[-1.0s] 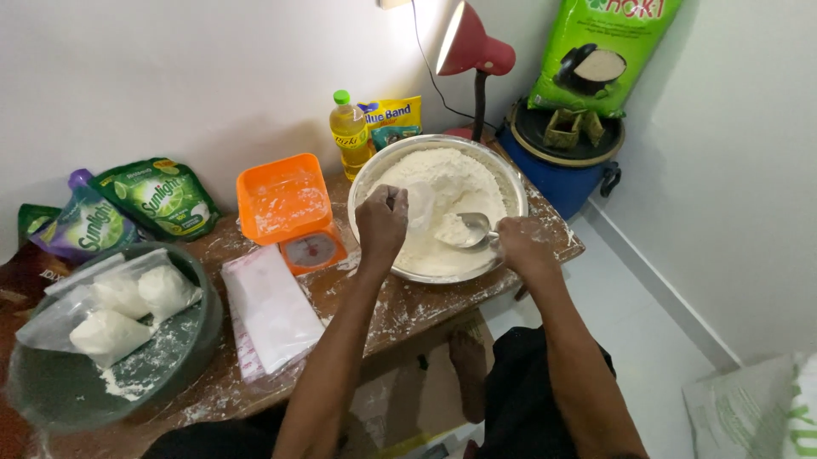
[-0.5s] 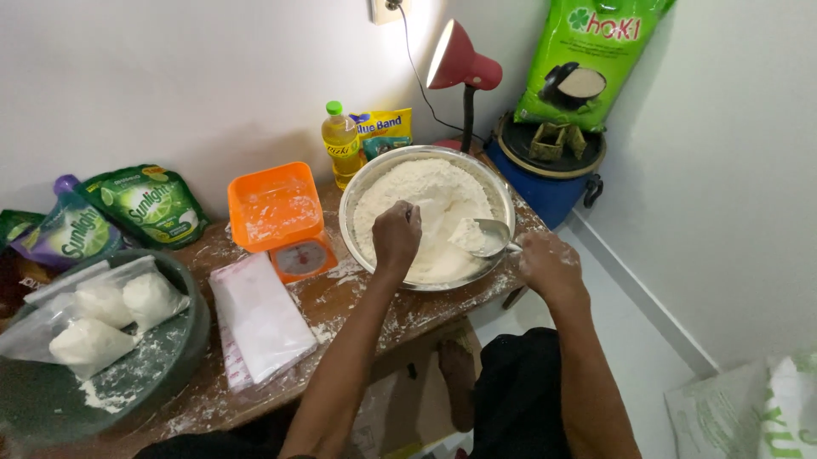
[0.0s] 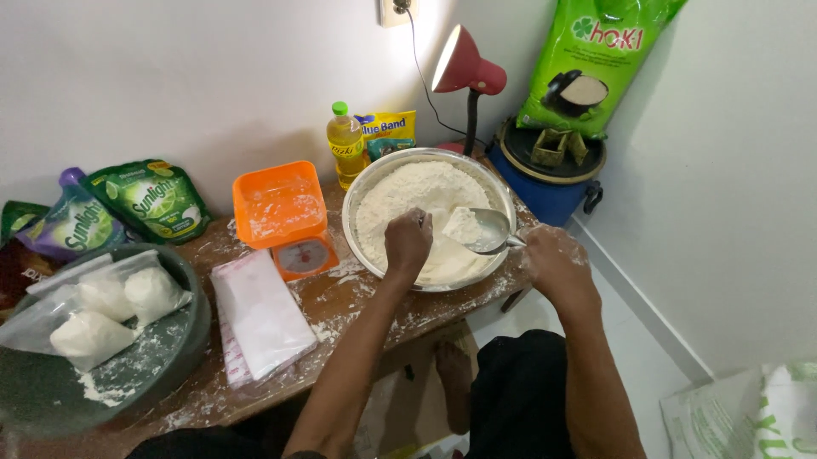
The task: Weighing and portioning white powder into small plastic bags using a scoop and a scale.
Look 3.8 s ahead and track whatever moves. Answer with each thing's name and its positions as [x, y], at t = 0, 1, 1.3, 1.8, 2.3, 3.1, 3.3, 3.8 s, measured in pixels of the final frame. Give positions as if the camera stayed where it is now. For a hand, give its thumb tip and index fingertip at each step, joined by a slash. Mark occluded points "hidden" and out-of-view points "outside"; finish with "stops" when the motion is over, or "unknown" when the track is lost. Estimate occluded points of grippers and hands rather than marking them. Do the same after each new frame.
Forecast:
metal scoop: [486, 231] [458, 226] [466, 218] [472, 228] [457, 235] hidden hidden hidden
left hand: [428, 216]/[426, 218] [437, 221]/[438, 221] [426, 212]/[429, 211] [419, 205]/[422, 205] [429, 215]/[431, 211] [438, 219]/[430, 198] [424, 208]/[417, 197] [418, 204]/[422, 204]
right hand: [523, 245]/[523, 254] [476, 205]/[477, 221] [497, 207]/[500, 219] [502, 224]/[499, 240] [469, 238]/[471, 246] [451, 214]/[456, 231] stops

